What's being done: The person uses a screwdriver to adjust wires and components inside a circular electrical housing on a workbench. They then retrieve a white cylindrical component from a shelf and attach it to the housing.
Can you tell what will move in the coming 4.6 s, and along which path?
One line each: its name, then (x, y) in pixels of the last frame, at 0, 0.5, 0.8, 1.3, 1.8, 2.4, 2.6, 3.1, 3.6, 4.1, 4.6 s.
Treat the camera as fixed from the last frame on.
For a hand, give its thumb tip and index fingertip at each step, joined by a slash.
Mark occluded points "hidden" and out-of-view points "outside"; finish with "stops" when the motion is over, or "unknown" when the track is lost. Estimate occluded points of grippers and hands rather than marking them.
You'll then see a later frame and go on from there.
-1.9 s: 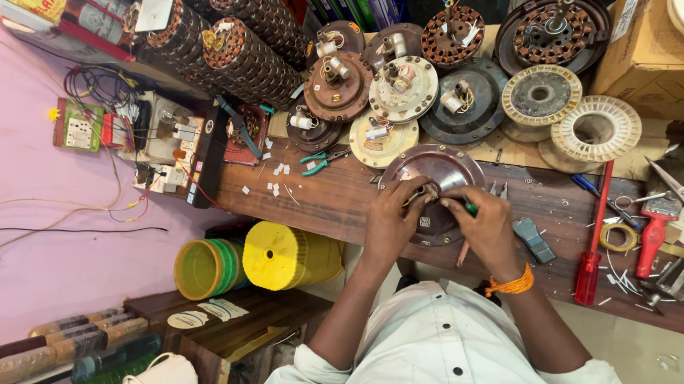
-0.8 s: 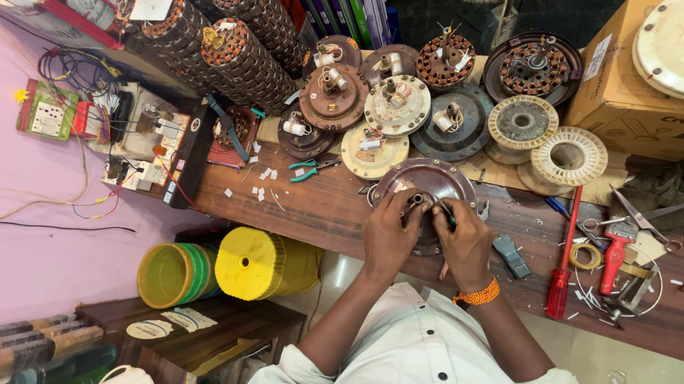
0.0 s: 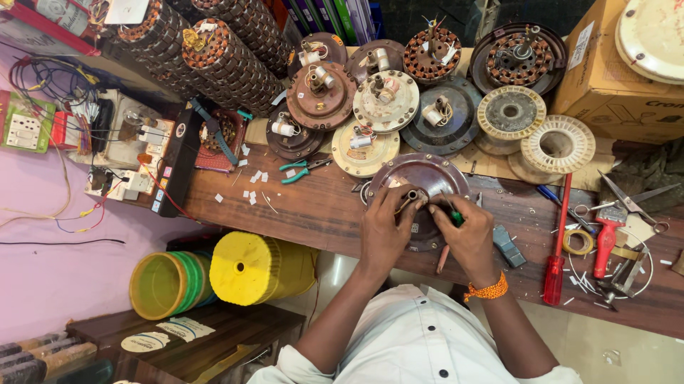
green-handled screwdriver: (455, 217) hidden hidden hidden (510, 243) (502, 244) (478, 231) (458, 224) (461, 220) (461, 216) (459, 224)
left hand: (418, 202)/(412, 187) (424, 215)/(411, 184) (422, 212)/(413, 185) (420, 216)/(413, 184) (424, 208)/(409, 188) stops
right hand: (435, 208)/(436, 197) (452, 217)/(435, 203) (452, 215)/(437, 200) (449, 214)/(433, 207) (514, 230)/(519, 209) (501, 248)/(512, 229) (477, 237)/(485, 223) (456, 231)/(466, 219) (462, 225)/(470, 210) (467, 225)/(472, 208) (464, 233)/(467, 217)

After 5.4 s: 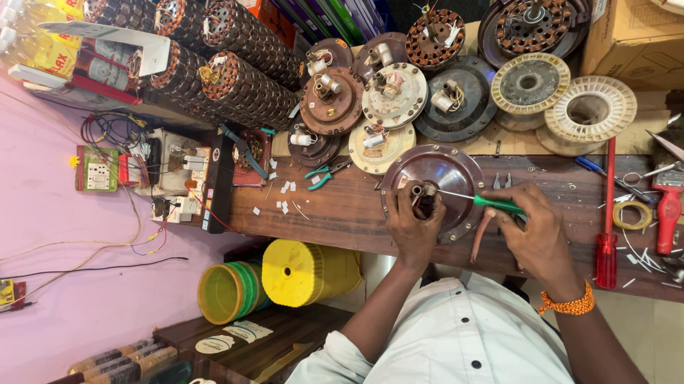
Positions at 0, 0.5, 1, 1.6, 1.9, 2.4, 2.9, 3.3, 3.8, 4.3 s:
green-handled screwdriver: (481, 201) (479, 202) (482, 201) (479, 200) (475, 201) (468, 210) (466, 211) (465, 207) (470, 198) (471, 200)
left hand: (438, 196)/(416, 182) (436, 196)/(415, 182) (435, 197)/(415, 182) (432, 198)/(413, 184) (430, 200)/(409, 186) (427, 200)/(405, 185) stops
right hand: (490, 212)/(489, 190) (489, 208)/(493, 186) (484, 206)/(504, 171) (484, 207)/(510, 167) (480, 204)/(499, 178) (471, 216)/(484, 211) (468, 217)/(483, 213) (468, 216)/(481, 202) (473, 204)/(494, 171) (478, 204)/(493, 183)

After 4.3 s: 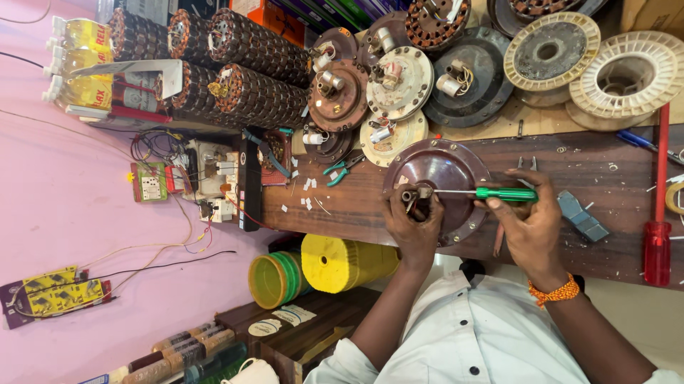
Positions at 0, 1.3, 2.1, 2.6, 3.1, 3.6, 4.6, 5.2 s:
green-handled screwdriver: (483, 193) (493, 217) (498, 227) (462, 212) (454, 214) (448, 212) (453, 218) (451, 218)
maroon round fan motor housing: (437, 192) (433, 194) (419, 201) (424, 198) (418, 200) (413, 202) (411, 207) (400, 208)
left hand: (435, 196)/(410, 185) (420, 210)/(408, 187) (398, 222)/(384, 200) (407, 222)/(391, 197) (395, 224)/(385, 198) (387, 224)/(379, 201) (381, 233)/(376, 207) (371, 234)/(361, 207)
right hand: (491, 198)/(507, 173) (502, 230)/(501, 217) (502, 236)/(504, 217) (464, 215)/(464, 205) (460, 208)/(455, 209) (444, 218)/(450, 212) (454, 224)/(450, 203) (453, 218)/(452, 209)

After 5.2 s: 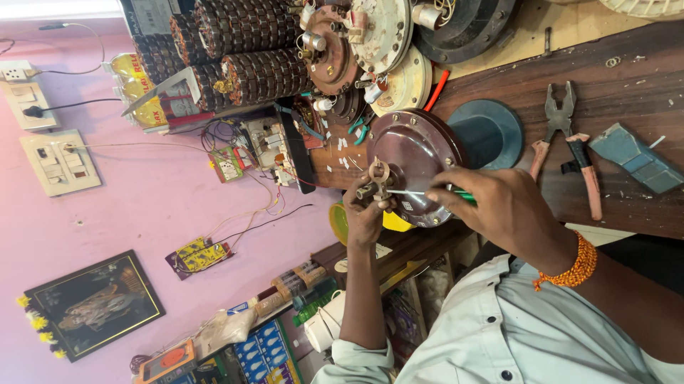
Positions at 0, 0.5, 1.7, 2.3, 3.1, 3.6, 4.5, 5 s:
green-handled screwdriver: (436, 194) (465, 195) (458, 183) (465, 179) (454, 180) stops
maroon round fan motor housing: (415, 167) (415, 170) (437, 149) (440, 145) (439, 148) stops
left hand: (385, 201)/(371, 175) (380, 206)/(375, 180) (416, 165)/(397, 150) (427, 158)/(399, 132) (429, 157)/(400, 132) (427, 159)/(400, 136) stops
right hand: (435, 196)/(441, 181) (465, 190)/(460, 184) (455, 191)/(463, 174) (464, 188)/(468, 172) (460, 186)/(455, 172) (454, 195)/(461, 174) (458, 196)/(458, 162) (455, 195)/(460, 163)

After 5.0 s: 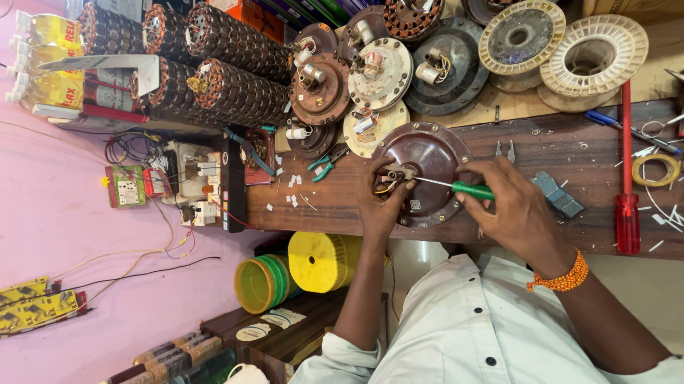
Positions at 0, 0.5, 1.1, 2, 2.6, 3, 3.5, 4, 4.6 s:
green-handled screwdriver: (457, 187) (466, 185) (464, 189) (455, 189) (453, 186) (456, 181) (456, 175) (456, 180) (510, 187)
left hand: (412, 184)/(392, 160) (415, 185)/(394, 158) (414, 185)/(389, 158) (412, 186)/(388, 160) (411, 186)/(387, 162) (411, 186)/(386, 164) (411, 186)/(388, 164) (412, 185)/(389, 166) (406, 198)/(395, 159)
right hand: (459, 196)/(466, 169) (471, 196)/(476, 176) (465, 197)/(472, 183) (457, 197)/(462, 182) (455, 198)/(464, 162) (458, 190)/(475, 150) (458, 179)/(480, 137) (455, 188)/(483, 153) (534, 193)/(531, 192)

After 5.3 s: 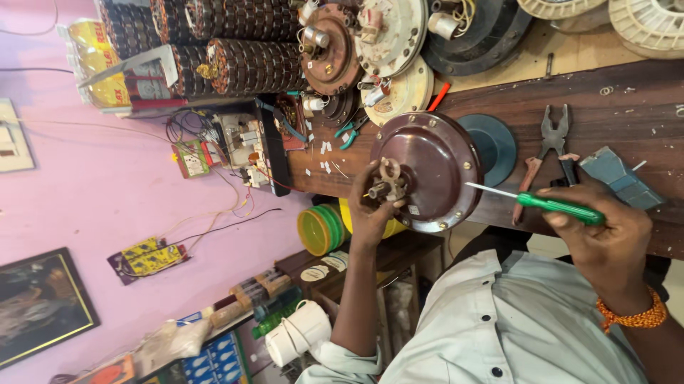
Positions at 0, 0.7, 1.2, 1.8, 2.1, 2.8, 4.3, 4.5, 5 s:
green-handled screwdriver: (528, 199) (442, 212) (438, 211) (435, 205) (431, 202) (491, 174) (465, 171) (470, 166) (470, 157)
maroon round fan motor housing: (425, 171) (412, 177) (411, 177) (406, 175) (408, 175) (417, 174) (431, 165) stops
left hand: (396, 200)/(377, 163) (382, 206)/(370, 175) (376, 206)/(366, 173) (378, 201)/(371, 175) (381, 198)/(376, 178) (391, 199)/(366, 173) (399, 178)/(398, 155) (400, 173)/(402, 152) (404, 171)/(407, 151)
right hand: (546, 211)/(548, 196) (448, 226)/(447, 203) (444, 229)/(444, 205) (440, 220)/(443, 200) (432, 215)/(438, 198) (523, 173)/(499, 169) (468, 176)/(469, 161) (471, 173)/(472, 157) (474, 160)/(473, 148)

